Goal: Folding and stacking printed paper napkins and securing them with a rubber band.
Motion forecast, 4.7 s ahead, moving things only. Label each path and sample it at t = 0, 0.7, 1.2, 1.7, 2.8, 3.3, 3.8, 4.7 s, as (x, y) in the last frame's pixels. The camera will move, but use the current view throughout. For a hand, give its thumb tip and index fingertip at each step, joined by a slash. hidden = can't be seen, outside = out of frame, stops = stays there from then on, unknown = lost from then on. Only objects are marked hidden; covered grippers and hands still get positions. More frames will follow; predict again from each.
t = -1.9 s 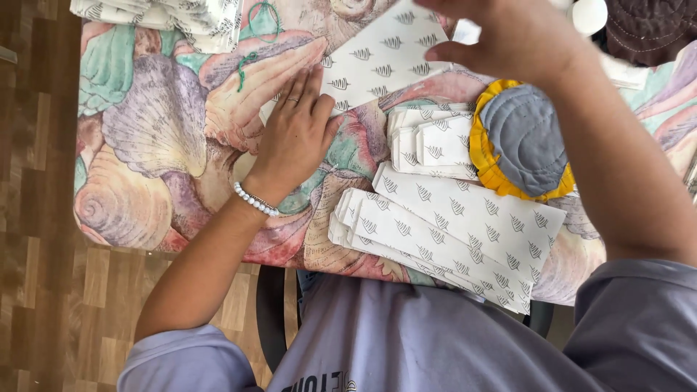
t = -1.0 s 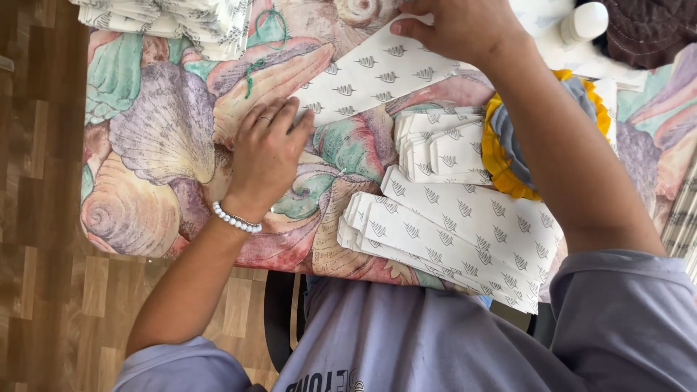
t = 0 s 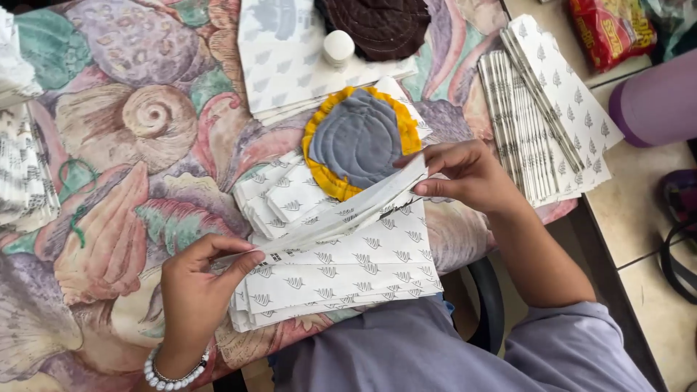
single leaf-printed paper napkin: (338, 220) (352, 236) (366, 244) (481, 180) hidden hidden hidden hidden
stack of leaf-printed paper napkins: (343, 272) (343, 272) (343, 272) (343, 272) (353, 273) (353, 261) (357, 270) (335, 168)
gray pot holder with yellow ruffle: (360, 142) (360, 142) (360, 142) (360, 142) (362, 143) (363, 129) (548, 107) (449, 212)
left hand: (260, 255)/(250, 250) (273, 243)/(269, 231) (274, 248)/(269, 245) (295, 323)/(288, 295) (335, 324)/(326, 248) (328, 312)/(311, 250) (340, 336)/(331, 259) (325, 208)/(305, 139)
right hand: (419, 193)/(415, 187) (428, 207)/(433, 185) (453, 196)/(458, 183) (626, 168)/(629, 146) (363, 197)/(362, 176) (369, 175)/(372, 169) (586, 121)/(590, 123) (347, 192)/(332, 143)

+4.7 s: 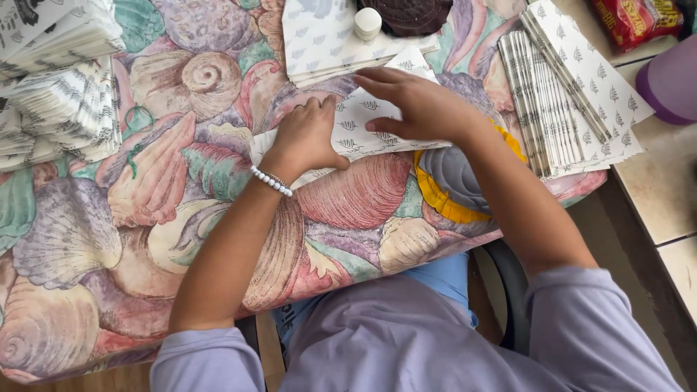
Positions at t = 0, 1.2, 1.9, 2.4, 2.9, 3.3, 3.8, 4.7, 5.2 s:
stack of leaf-printed paper napkins: (357, 125) (281, 57) (289, 68) (294, 74) (310, 77) (315, 85) (306, 96) (289, 103) (325, 137)
left hand: (346, 164)/(332, 99) (308, 101)/(225, 45) (305, 110)/(216, 33) (298, 116)/(212, 43) (302, 120)/(239, 57) (300, 118)/(242, 67) (290, 112)/(265, 91) (265, 102)/(253, 101) (300, 190)/(271, 99)
right hand: (365, 125)/(355, 81) (308, 106)/(304, 60) (320, 120)/(303, 77) (410, 45)/(369, 3) (393, 12)/outside (338, 99)/(283, 58) (325, 117)/(290, 87) (307, 92)/(287, 69) (329, 114)/(311, 114)

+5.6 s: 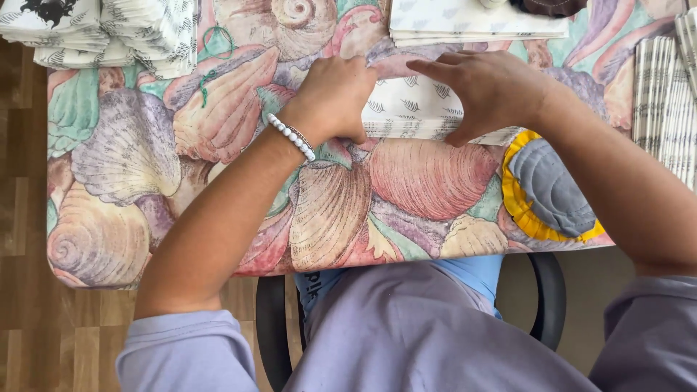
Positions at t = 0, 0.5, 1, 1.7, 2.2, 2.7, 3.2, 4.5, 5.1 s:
stack of leaf-printed paper napkins: (414, 109) (411, 110) (421, 103) (416, 105) (417, 109) (424, 103) (427, 101) stops
left hand: (361, 145)/(370, 86) (354, 145)/(352, 98) (354, 146)/(353, 101) (384, 154)/(373, 62) (360, 148)/(361, 89) (356, 146)/(356, 102) (390, 155)/(398, 124) (398, 163)/(421, 127) (398, 163)/(422, 130)
right hand: (451, 146)/(410, 62) (447, 147)/(406, 57) (407, 133)/(392, 123) (404, 139)/(405, 126) (448, 158)/(408, 53) (413, 140)/(405, 118) (431, 139)/(426, 137) (478, 143)/(466, 137) (476, 143)/(464, 137)

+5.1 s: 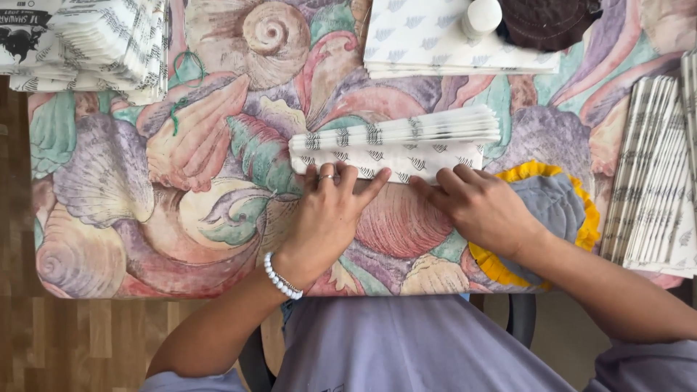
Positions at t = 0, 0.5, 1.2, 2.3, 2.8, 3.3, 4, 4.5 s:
stack of leaf-printed paper napkins: (392, 145) (402, 146) (400, 144) (397, 153) (390, 129) (401, 55) (392, 51) (397, 56)
left hand: (359, 205)/(384, 174) (350, 186)/(365, 110) (369, 154)/(360, 118) (376, 168)/(373, 128) (397, 136)/(338, 88) (406, 134)/(342, 48) (387, 138)/(324, 52) (381, 115)/(341, 70)
right hand: (434, 194)/(424, 186) (432, 191)/(420, 184) (401, 194)/(398, 157) (413, 162)/(397, 103) (422, 121)/(414, 111) (400, 116)/(410, 61) (413, 122)/(398, 57) (439, 144)/(412, 91)

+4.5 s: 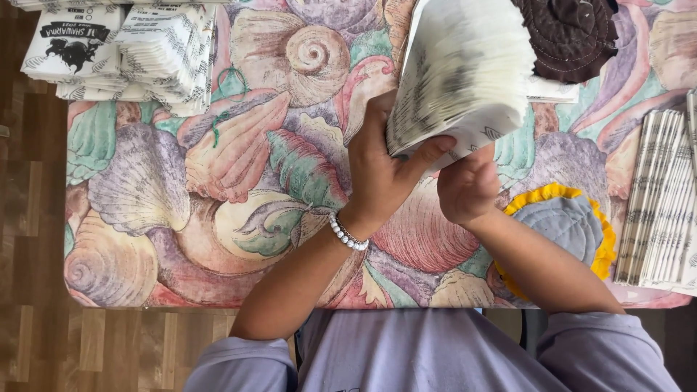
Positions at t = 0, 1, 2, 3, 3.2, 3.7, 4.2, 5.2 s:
stack of leaf-printed paper napkins: (457, 87) (459, 105) (421, 198) (417, 198) (413, 201) (385, 191) (345, 107) (237, 186)
left hand: (447, 141)/(406, 98) (466, 129)/(448, 102) (405, 191)/(379, 181) (373, 218)/(358, 202) (375, 221)/(363, 214) (348, 215)/(298, 177) (339, 154)/(301, 139) (245, 216)/(225, 194)
right hand: (487, 167)/(461, 117) (473, 142)/(455, 106) (440, 174)/(421, 172) (450, 205)/(454, 179) (418, 219)/(417, 187) (444, 180)/(445, 181) (351, 162)/(346, 161) (237, 79)/(235, 82)

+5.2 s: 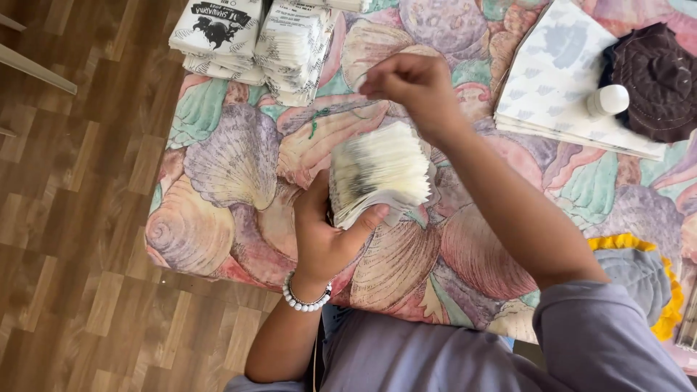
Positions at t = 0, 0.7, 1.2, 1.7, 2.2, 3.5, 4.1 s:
stack of leaf-printed paper napkins: (378, 174) (383, 172) (359, 211) (373, 219) (382, 206) (422, 199) (451, 197)
green rubber band: hidden (491, 165) (406, 189) (360, 186) (344, 201) (369, 216) hidden
left hand: (382, 203)/(361, 180) (394, 213)/(358, 197) (358, 336)/(347, 237) (372, 326)/(318, 241) (367, 229)/(327, 243) (391, 228)/(354, 182) (375, 212)/(380, 207)
right hand: (369, 78)/(366, 81) (475, 281)/(458, 13) (389, 213)/(345, 49) (398, 226)/(381, 58) (388, 242)/(365, 83) (406, 221)/(395, 151) (435, 129)/(415, 167)

